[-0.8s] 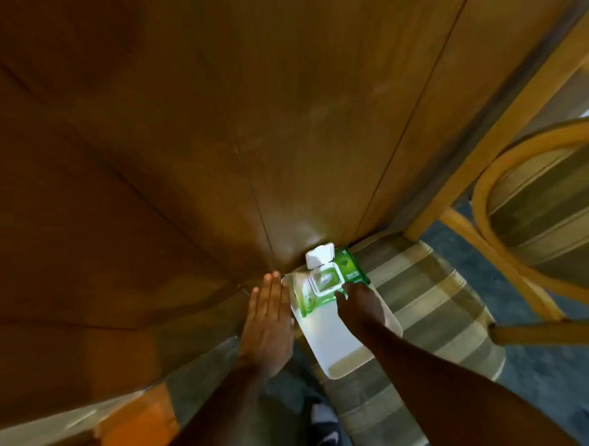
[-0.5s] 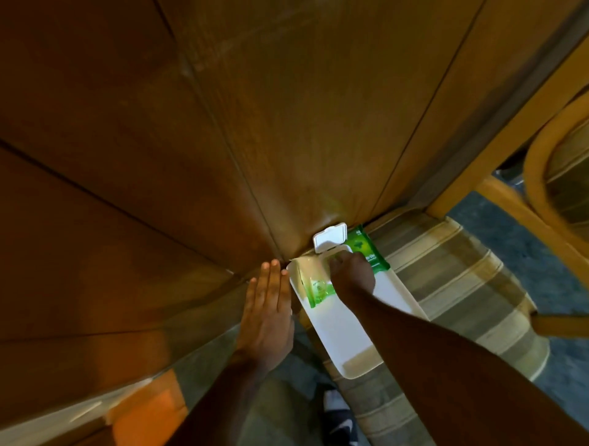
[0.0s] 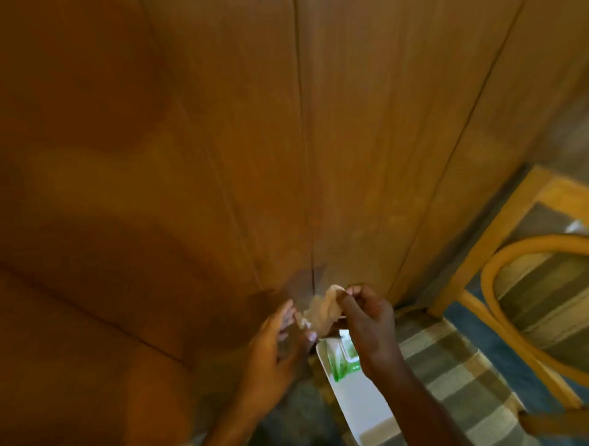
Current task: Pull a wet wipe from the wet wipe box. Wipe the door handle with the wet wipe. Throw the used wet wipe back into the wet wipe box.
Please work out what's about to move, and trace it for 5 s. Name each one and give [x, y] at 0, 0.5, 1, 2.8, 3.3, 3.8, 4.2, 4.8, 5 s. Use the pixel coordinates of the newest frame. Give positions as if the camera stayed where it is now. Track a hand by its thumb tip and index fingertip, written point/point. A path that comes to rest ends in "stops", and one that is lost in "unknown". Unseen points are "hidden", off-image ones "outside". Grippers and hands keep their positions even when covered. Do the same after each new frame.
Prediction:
white wet wipe: [321, 310] outside outside hidden outside outside hidden outside outside
left hand: [319, 327]/[298, 298] outside outside unknown
right hand: [338, 295]/[336, 300] [122, 142]/[67, 141] unknown

